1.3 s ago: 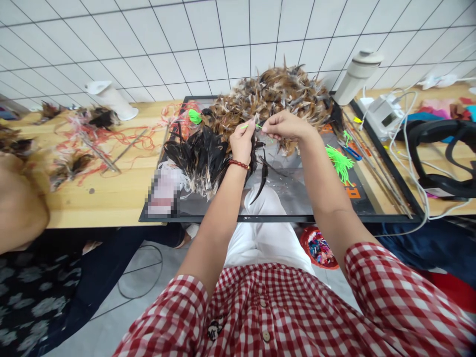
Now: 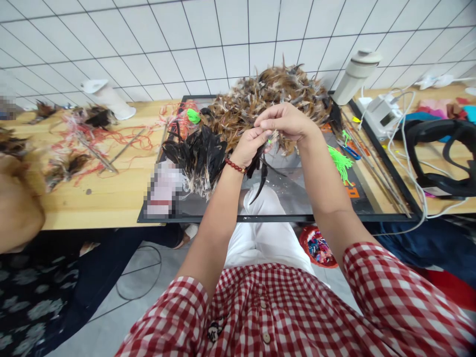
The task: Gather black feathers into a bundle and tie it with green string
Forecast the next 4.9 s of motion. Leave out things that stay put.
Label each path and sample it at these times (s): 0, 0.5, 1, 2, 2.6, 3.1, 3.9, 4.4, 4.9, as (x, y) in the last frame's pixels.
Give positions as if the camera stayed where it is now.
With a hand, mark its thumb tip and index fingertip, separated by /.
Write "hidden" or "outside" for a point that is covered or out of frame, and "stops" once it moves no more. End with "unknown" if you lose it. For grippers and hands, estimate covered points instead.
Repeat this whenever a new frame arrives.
black feather bundle: (257, 157) (264, 150) (257, 136) (250, 132) (253, 130) (255, 131) (255, 126) stops
green string: (269, 138) (276, 131) (266, 139) (257, 135) (256, 134) (258, 136) (259, 133) (257, 130) (258, 134)
left hand: (281, 126)/(270, 141) (280, 131)/(279, 138) (272, 139)/(272, 144) (268, 128)/(265, 142) (263, 134)/(262, 134) (254, 134)/(257, 136) (257, 119)/(252, 134) (260, 136)/(259, 129) (261, 134)/(257, 133)
right hand: (257, 123)/(260, 126) (263, 101)/(271, 110) (261, 130)/(264, 128) (260, 133)/(259, 133) (264, 137)/(263, 133) (256, 135)/(254, 134) (266, 130)/(264, 131) (261, 133)/(261, 136) (259, 130)/(261, 132)

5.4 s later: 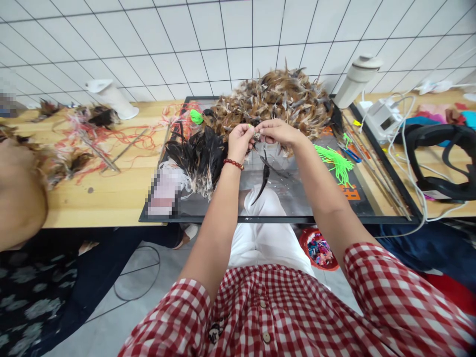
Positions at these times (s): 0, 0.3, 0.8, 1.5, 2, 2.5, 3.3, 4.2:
black feather bundle: (255, 127) (257, 131) (258, 132) (257, 130) (262, 138) (263, 141) (260, 113) (234, 121)
left hand: (259, 126)/(252, 131) (259, 127)/(253, 131) (261, 131)/(253, 132) (259, 138)/(252, 135) (254, 135)/(254, 133) (258, 132)/(253, 131) (262, 134)/(254, 134) (256, 123)/(254, 129)
right hand: (254, 134)/(257, 137) (258, 134)/(261, 136) (257, 133)/(255, 132) (264, 135)/(263, 134) (256, 136)/(257, 135) (256, 137)/(261, 134) (258, 134)/(263, 135) (263, 146)/(265, 145)

